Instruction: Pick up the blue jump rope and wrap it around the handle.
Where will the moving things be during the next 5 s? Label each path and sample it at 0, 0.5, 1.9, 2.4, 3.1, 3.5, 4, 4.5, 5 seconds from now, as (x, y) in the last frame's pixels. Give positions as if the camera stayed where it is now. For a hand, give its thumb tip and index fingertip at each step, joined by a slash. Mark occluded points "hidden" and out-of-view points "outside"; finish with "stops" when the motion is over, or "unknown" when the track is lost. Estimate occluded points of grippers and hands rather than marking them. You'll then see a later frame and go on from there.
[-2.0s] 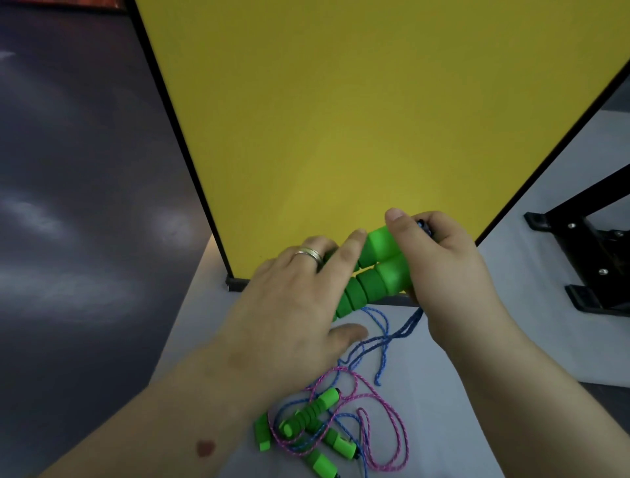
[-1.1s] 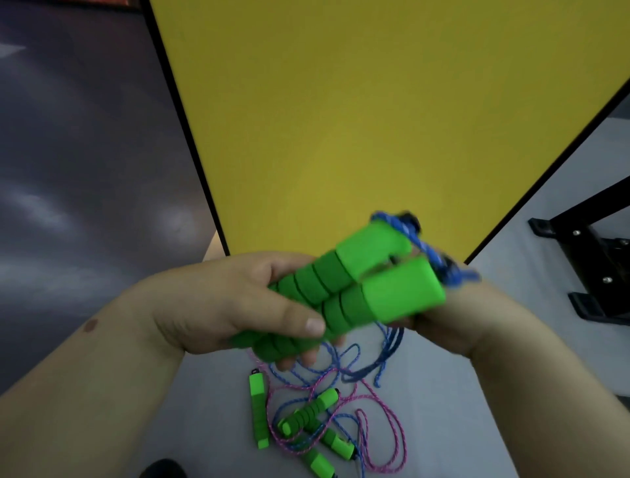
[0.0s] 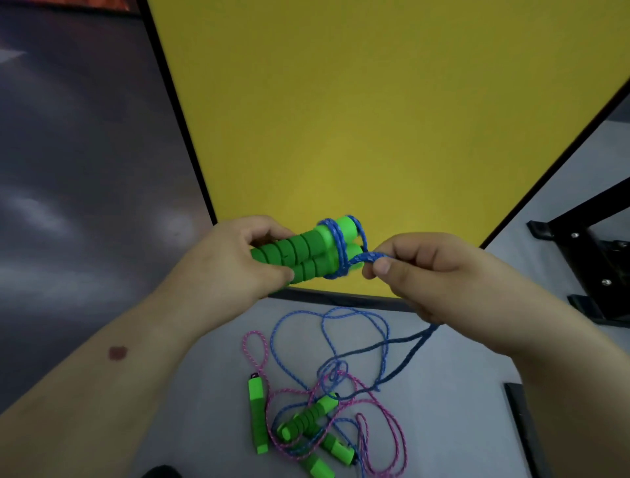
blue jump rope with green handles: (313, 254) (341, 238) (344, 310) (311, 220) (342, 225) (331, 242) (349, 330) (328, 310) (323, 328)
left hand: (299, 272)/(304, 243) (311, 278)/(307, 230) (321, 309)/(327, 269) (298, 222)/(277, 205) (326, 237)/(301, 209) (313, 251)/(310, 223) (307, 309)/(341, 291) (331, 267)/(339, 223) (316, 282)/(334, 252)
right hand: (369, 258)/(366, 279) (358, 271)/(361, 289) (360, 249)/(370, 264) (329, 273)/(329, 301) (351, 267)/(347, 295) (334, 287)/(363, 307) (347, 276)/(352, 268) (355, 257)/(354, 250) (356, 253)/(350, 247)

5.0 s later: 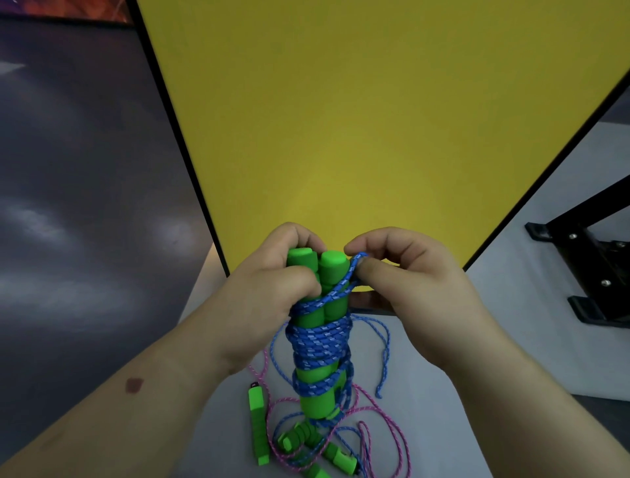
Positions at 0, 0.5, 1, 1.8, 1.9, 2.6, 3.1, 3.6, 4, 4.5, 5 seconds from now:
blue jump rope with green handles: (320, 337) (309, 337) (332, 310) (317, 337) (313, 327) (356, 278) (316, 315) (317, 315) (309, 355) (343, 287) (320, 307)
left hand: (312, 291)/(330, 261) (343, 279)/(340, 247) (320, 287)/(345, 264) (303, 266)/(305, 233) (293, 258)/(294, 230) (354, 299)/(378, 242) (352, 259)/(333, 262) (342, 285)/(342, 243) (338, 293)/(361, 277) (348, 296)/(357, 269) (348, 260)/(351, 245)
right hand: (352, 261)/(345, 256) (352, 260)/(345, 264) (344, 276)/(340, 276) (334, 302)/(342, 278) (333, 300)/(333, 280) (358, 246)/(347, 248) (341, 256)/(342, 251) (370, 236)/(354, 258) (357, 278)/(348, 275) (373, 269)/(367, 270) (361, 256)/(352, 262)

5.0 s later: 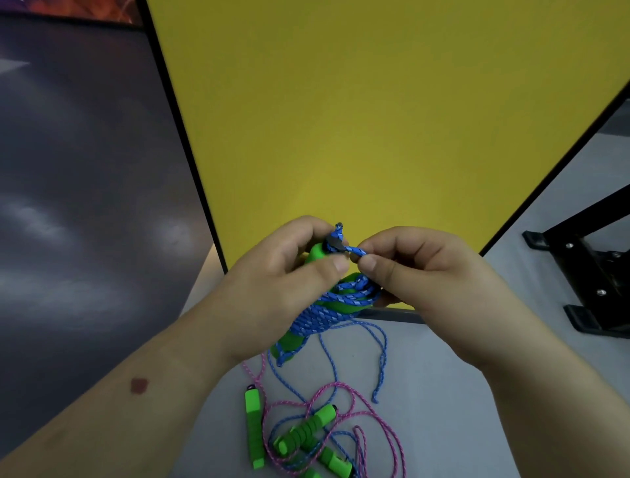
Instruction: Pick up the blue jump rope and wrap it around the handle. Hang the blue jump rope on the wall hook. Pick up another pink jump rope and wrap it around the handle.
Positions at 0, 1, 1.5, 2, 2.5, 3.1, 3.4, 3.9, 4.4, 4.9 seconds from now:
pink jump rope with green handles: (310, 428) (310, 428) (310, 428) (310, 428) (310, 428) (310, 428) (310, 428) (310, 428) (310, 428) (308, 409)

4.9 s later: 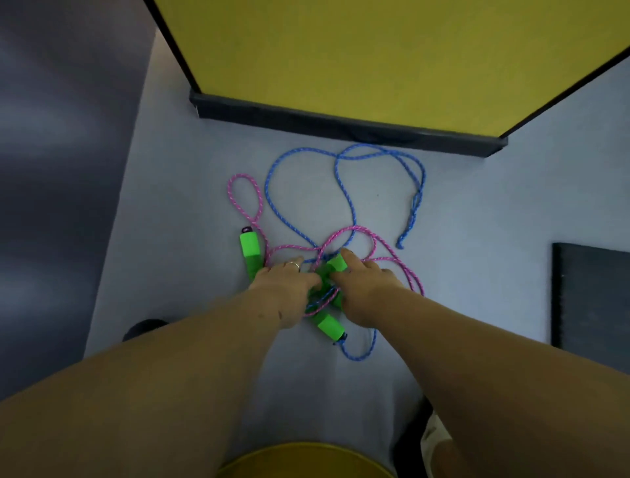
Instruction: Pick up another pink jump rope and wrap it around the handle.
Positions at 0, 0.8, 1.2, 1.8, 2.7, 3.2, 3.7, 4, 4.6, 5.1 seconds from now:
pink jump rope with green handles: (326, 273) (366, 70) hidden hidden hidden hidden hidden hidden hidden hidden
left hand: (304, 299)/(320, 282) (338, 131)/(318, 127) unknown
right hand: (337, 300)/(331, 276) (395, 106)/(407, 60) unknown

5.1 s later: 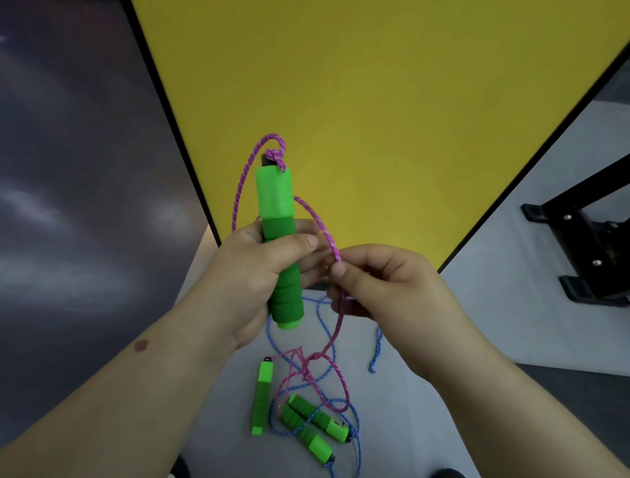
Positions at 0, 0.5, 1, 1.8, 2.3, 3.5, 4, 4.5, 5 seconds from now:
pink jump rope with green handles: (282, 244) (292, 250) (323, 277) (315, 270) (299, 255) (262, 226) (324, 273) (285, 246) (308, 257)
left hand: (313, 243)/(320, 232) (327, 245)/(329, 238) (359, 284)/(359, 273) (350, 280)/(349, 271) (336, 253)/(334, 247) (301, 215)/(297, 210) (363, 289)/(358, 273) (319, 236)/(319, 231) (347, 260)/(342, 249)
right hand: (340, 268)/(327, 269) (340, 258)/(319, 271) (356, 248)/(348, 239) (361, 243)/(348, 251) (346, 261)/(337, 246) (326, 276)/(315, 281) (363, 237)/(355, 239) (346, 258)/(325, 253) (347, 243)/(327, 263)

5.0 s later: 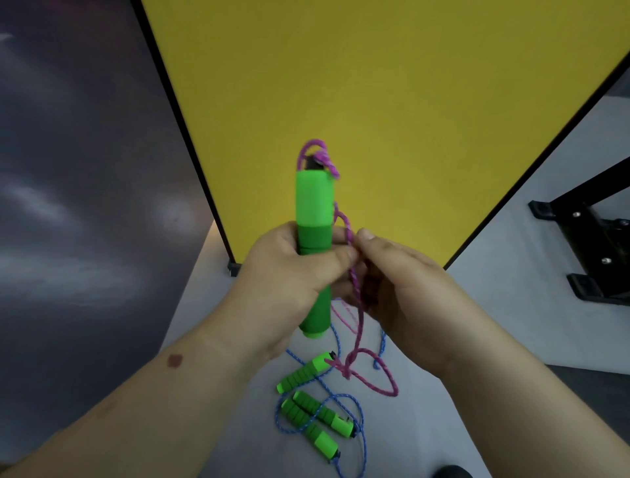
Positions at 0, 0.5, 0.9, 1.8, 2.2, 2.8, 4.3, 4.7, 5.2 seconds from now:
pink jump rope with green handles: (315, 251) (325, 263) (305, 248) (297, 240) (278, 230) (267, 222) (306, 248) (310, 264) (267, 217)
left hand: (354, 255)/(349, 244) (357, 267)/(360, 257) (338, 241)/(339, 232) (334, 238)/(327, 227) (325, 215)/(319, 205) (311, 200)/(302, 187) (341, 247)/(343, 233) (354, 281)/(340, 269) (310, 197)/(307, 204)
right hand: (354, 238)/(333, 258) (362, 239)/(353, 231) (350, 257)/(334, 251) (328, 280)/(326, 279) (325, 280)/(307, 278) (346, 303)/(307, 258) (347, 253)/(343, 256) (380, 220)/(375, 222) (329, 282)/(321, 283)

